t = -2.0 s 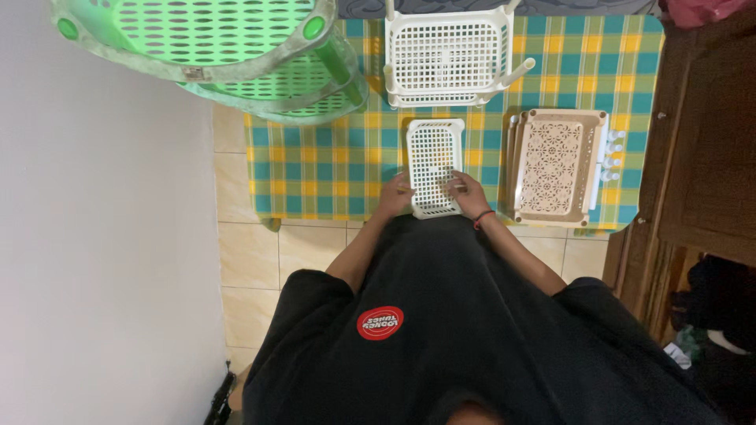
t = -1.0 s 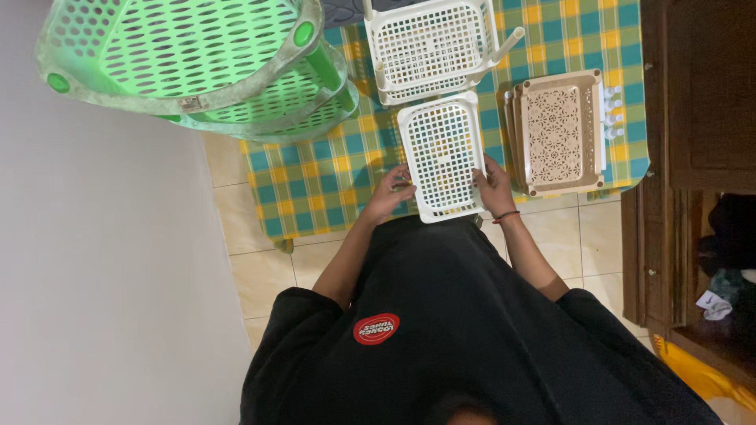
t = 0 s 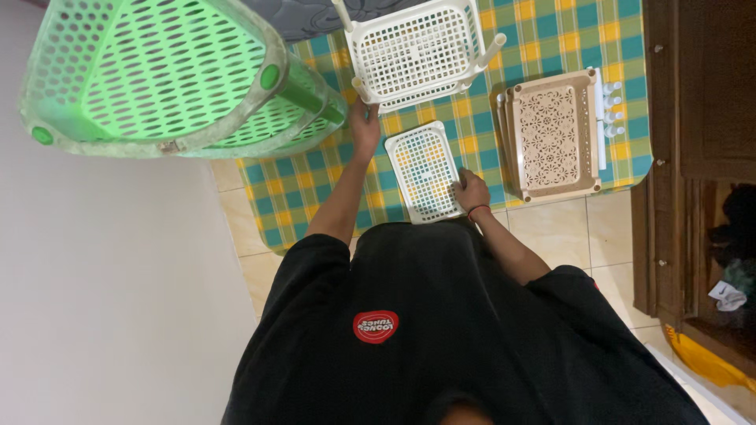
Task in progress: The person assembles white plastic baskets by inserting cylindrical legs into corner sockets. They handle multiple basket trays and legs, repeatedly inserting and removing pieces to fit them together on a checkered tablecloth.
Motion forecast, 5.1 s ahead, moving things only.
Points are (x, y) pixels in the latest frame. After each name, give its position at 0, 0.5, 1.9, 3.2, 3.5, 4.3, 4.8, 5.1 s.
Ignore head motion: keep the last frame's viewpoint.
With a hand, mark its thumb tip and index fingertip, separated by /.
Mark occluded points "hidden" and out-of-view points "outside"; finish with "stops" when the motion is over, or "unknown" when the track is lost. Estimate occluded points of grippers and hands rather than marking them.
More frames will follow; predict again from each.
white two-tier basket rack with legs: (416, 56) (423, 65) (416, 118) (448, 109) (444, 103) (435, 120) (455, 119) (453, 117)
left hand: (377, 102)/(369, 89) (375, 94)/(373, 81) (444, 135)/(426, 96) (404, 110)/(411, 96) (418, 113)/(430, 108) (452, 116)/(469, 93) (381, 132)/(347, 103) (385, 128)/(361, 92)
right hand: (454, 182)/(462, 168) (483, 83)/(506, 45) (441, 133)/(460, 92) (510, 110)/(503, 79) (525, 85)/(528, 55) (486, 116)/(520, 71) (511, 112)/(536, 70) (509, 111)/(531, 71)

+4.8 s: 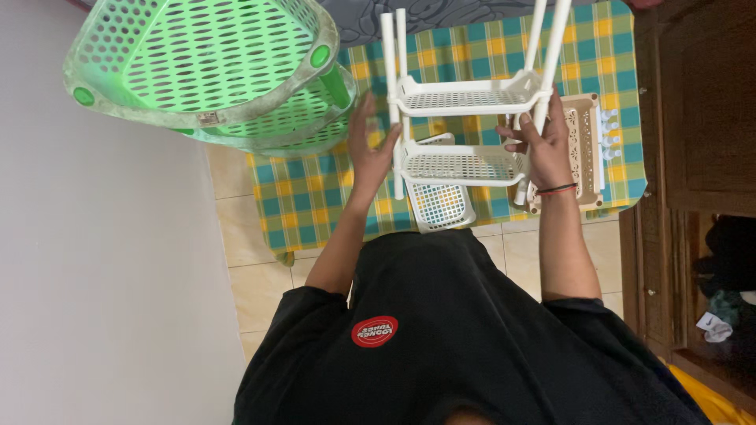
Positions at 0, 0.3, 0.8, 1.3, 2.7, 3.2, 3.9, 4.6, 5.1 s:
white perforated basket tray: (438, 184) (438, 184) (438, 184) (438, 184) (431, 171) (439, 173) (448, 177) (491, 162) (498, 170)
white two-tier basket rack with legs: (465, 128) (464, 125) (451, 100) (440, 70) (429, 77) stops
left hand: (399, 127)/(370, 96) (404, 124)/(383, 89) (401, 115)/(378, 80) (397, 96)/(377, 79) (409, 155)/(397, 129) (395, 168)/(392, 151) (392, 185)/(389, 169) (417, 184)/(402, 159) (411, 190)/(408, 169)
right hand: (524, 117)/(548, 81) (522, 115)/(544, 81) (505, 107)/(522, 69) (489, 88)/(508, 55) (454, 193)/(468, 178) (482, 197)/(492, 181) (509, 148)/(515, 122) (539, 165)/(548, 139) (547, 157)/(556, 150)

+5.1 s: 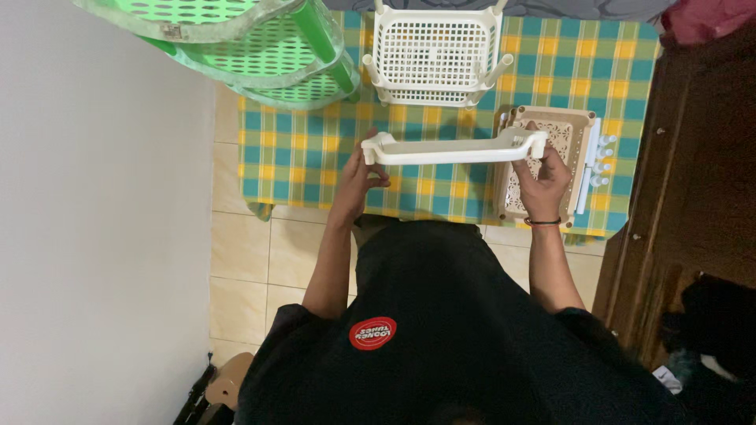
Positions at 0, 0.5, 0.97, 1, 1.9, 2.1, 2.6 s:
white perforated basket tray: (454, 149) (461, 151) (451, 148) (452, 148) (457, 153) (429, 151) (453, 150)
left hand: (368, 152)/(374, 132) (391, 167)/(376, 136) (420, 169)/(416, 141) (423, 170)/(420, 141) (425, 170)/(424, 151) (441, 170)/(442, 148) (409, 160)/(397, 127)
right hand: (515, 155)/(524, 150) (517, 157)/(529, 145) (473, 175)/(512, 131) (467, 176)/(503, 131) (475, 172)/(500, 135) (461, 173)/(474, 132) (503, 171)/(523, 139)

